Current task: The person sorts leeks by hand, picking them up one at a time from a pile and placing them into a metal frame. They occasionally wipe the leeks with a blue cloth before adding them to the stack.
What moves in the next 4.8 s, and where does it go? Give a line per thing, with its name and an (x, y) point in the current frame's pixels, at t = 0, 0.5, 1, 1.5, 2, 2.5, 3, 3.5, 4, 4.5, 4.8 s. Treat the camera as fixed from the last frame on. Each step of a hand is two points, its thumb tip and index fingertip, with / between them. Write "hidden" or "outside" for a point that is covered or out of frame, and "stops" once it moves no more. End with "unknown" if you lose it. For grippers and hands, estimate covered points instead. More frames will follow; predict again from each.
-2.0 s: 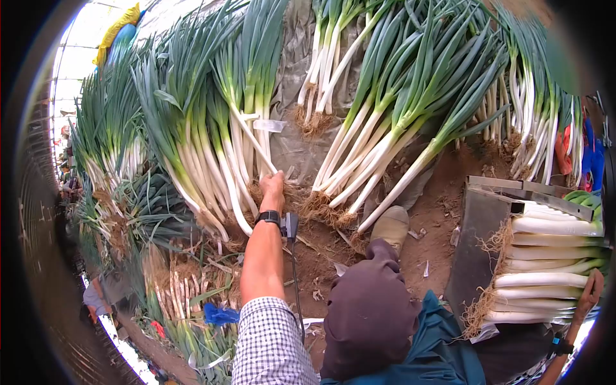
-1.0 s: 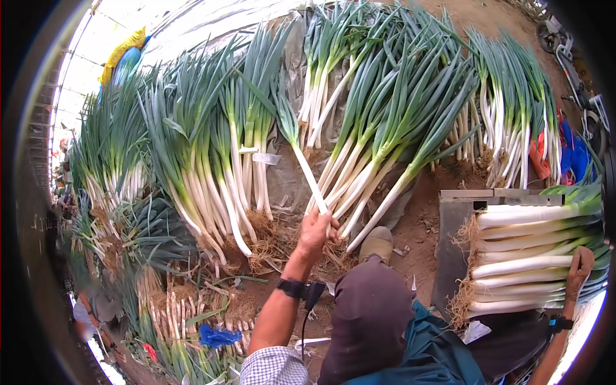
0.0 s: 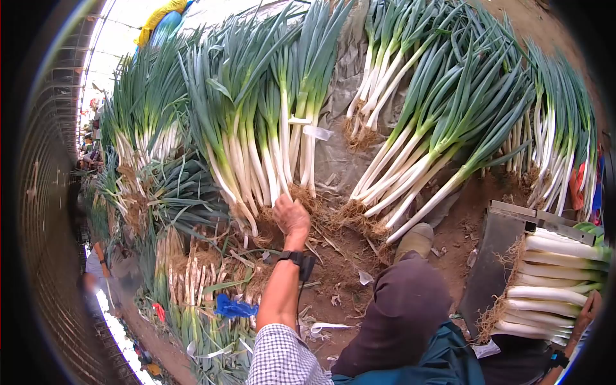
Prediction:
thick long leek: (264, 146) (256, 148) (276, 210) (282, 207) (288, 273) (428, 247) (380, 221) (503, 259) (570, 304) hidden (600, 252)
left hand: (298, 200)/(287, 196) (257, 198)/(261, 205) (300, 289)/(292, 288) (290, 232)/(299, 238) (314, 346)/(310, 332) outside/(390, 362) (368, 345)/(353, 317) (366, 372)/(371, 358) (391, 384)/(398, 378) (557, 306)/(566, 290) (542, 291)/(550, 280)

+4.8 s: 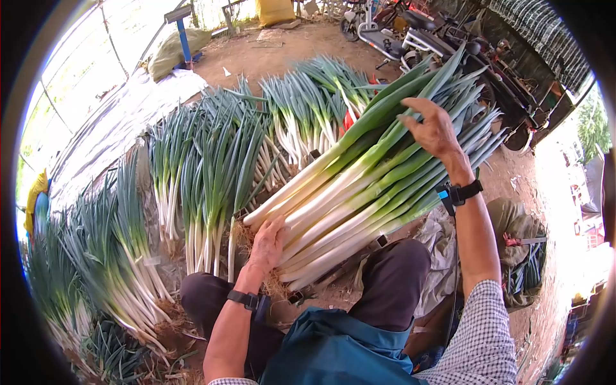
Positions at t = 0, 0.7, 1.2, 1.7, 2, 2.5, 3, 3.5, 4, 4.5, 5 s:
leek with spreading leaves: (124, 252) (124, 252) (124, 252) (124, 252) (124, 252) (124, 252) (124, 252) (124, 252) (124, 252) (123, 247) (120, 277)
left hand: (284, 229)/(284, 218) (237, 219)/(240, 213) (290, 224)/(288, 222) (291, 226)/(290, 225) (289, 226)/(288, 223) (347, 188)/(341, 181) (240, 112)/(238, 104) (183, 312)/(183, 311) (201, 323)/(202, 323) (170, 314)/(169, 318) (150, 324)/(157, 322)
right hand: (398, 123)/(403, 108) (372, 172)/(374, 166) (365, 175)/(374, 172) (368, 127)/(370, 127) (363, 183)/(366, 170) (367, 183)/(366, 159) (368, 182)/(366, 160) (369, 180)/(363, 167) (366, 172)/(363, 164) (376, 170)/(371, 162) (376, 169)/(372, 161)

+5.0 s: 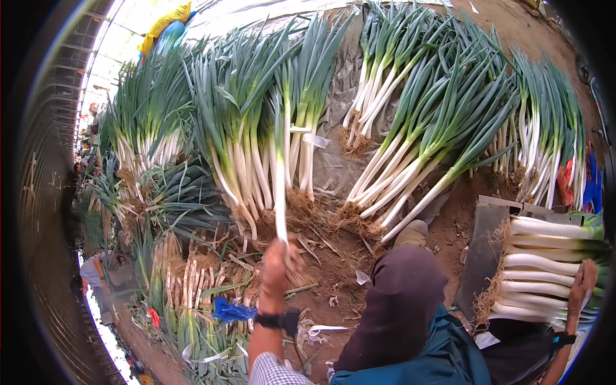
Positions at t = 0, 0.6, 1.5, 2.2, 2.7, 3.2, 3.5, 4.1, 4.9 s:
leek with spreading leaves: (279, 154) (304, 205) (395, 243) outside (440, 120) (432, 151) stops
thin curved leek: hidden hidden hidden hidden hidden (256, 138) (255, 139) (301, 93) (355, 143)
left hand: (286, 240)/(297, 241) (314, 229)/(316, 229) (370, 299)/(372, 291) (465, 38)/(463, 47) (428, 193)/(424, 199) (382, 215)/(379, 209) (280, 195)/(274, 193) (331, 179)/(331, 185) (292, 201)/(281, 201)

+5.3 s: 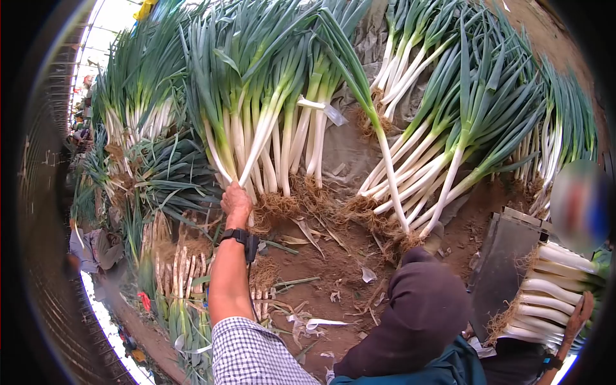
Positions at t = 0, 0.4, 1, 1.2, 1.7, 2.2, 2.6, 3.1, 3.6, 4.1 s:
medium leek: (275, 101) (313, 99) (312, 105) stops
thick leek with broad leaves: (275, 107) (275, 107) (279, 100) (277, 102) (280, 131) (305, 204) (367, 286) (549, 347) hidden hidden
left hand: (243, 190)/(240, 188) (340, 202)/(331, 207) (297, 174)/(296, 177) (286, 190)/(294, 193) (291, 181)/(302, 182) (324, 260)/(332, 254) outside/(368, 359) outside unknown

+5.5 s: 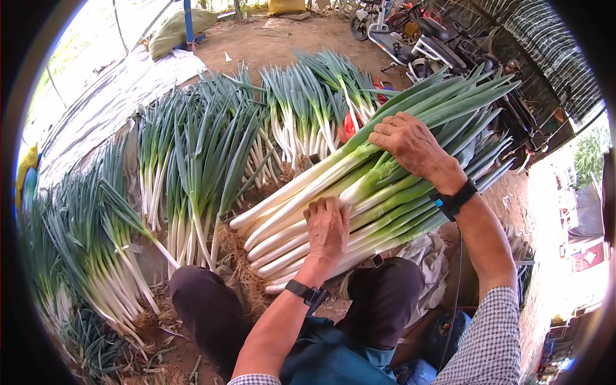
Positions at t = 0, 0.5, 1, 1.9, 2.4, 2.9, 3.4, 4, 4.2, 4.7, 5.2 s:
thick leek with broad leaves: (366, 151) (373, 133) (374, 149) (370, 180) (366, 192) (374, 193) (365, 197) (347, 203) (345, 202) stops
left hand: (348, 208)/(336, 197) (349, 198)/(337, 193) (341, 194)/(334, 185) (348, 230)/(343, 214) (347, 230)/(341, 215) (341, 251)/(340, 234) (305, 223)/(304, 218) (303, 229)/(299, 229) (293, 234)/(291, 235) (255, 243)/(254, 243) (259, 240)/(258, 237)
right hand: (389, 143)/(377, 139) (402, 122)/(387, 116) (411, 135)/(398, 126) (389, 181)/(386, 171) (382, 194)/(385, 187) (380, 197)/(384, 190) (373, 191)/(382, 190) (321, 206)/(332, 192) (323, 208)/(335, 196) (324, 211)/(335, 203) (322, 210)/(328, 211)

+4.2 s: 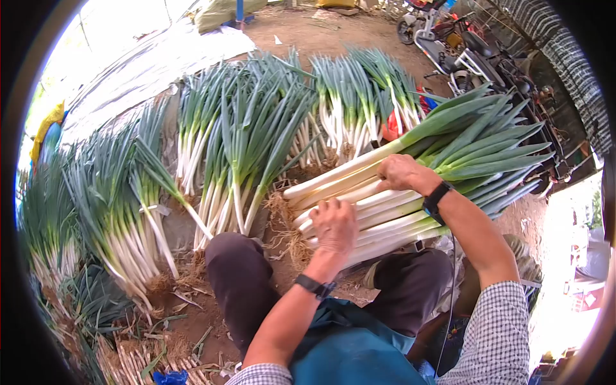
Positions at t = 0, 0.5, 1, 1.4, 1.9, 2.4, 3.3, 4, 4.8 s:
thick leek with broad leaves: (399, 188) (395, 183) (397, 184) (402, 173) (405, 166) (411, 166) (399, 169) (407, 171) (399, 169)
left hand: (349, 210)/(346, 211) (309, 214)/(305, 214) (314, 211)/(311, 209) (312, 210)/(310, 209) (307, 207)/(307, 202) (315, 205)/(310, 203) (340, 228)/(328, 210) stops
right hand: (378, 190)/(389, 181) (379, 193)/(389, 187) (379, 191)/(383, 193) (380, 205)/(383, 204) (379, 201)/(382, 203) (380, 200)/(392, 202) (370, 188)/(372, 187) (365, 188)/(369, 182) (380, 184)/(381, 177)

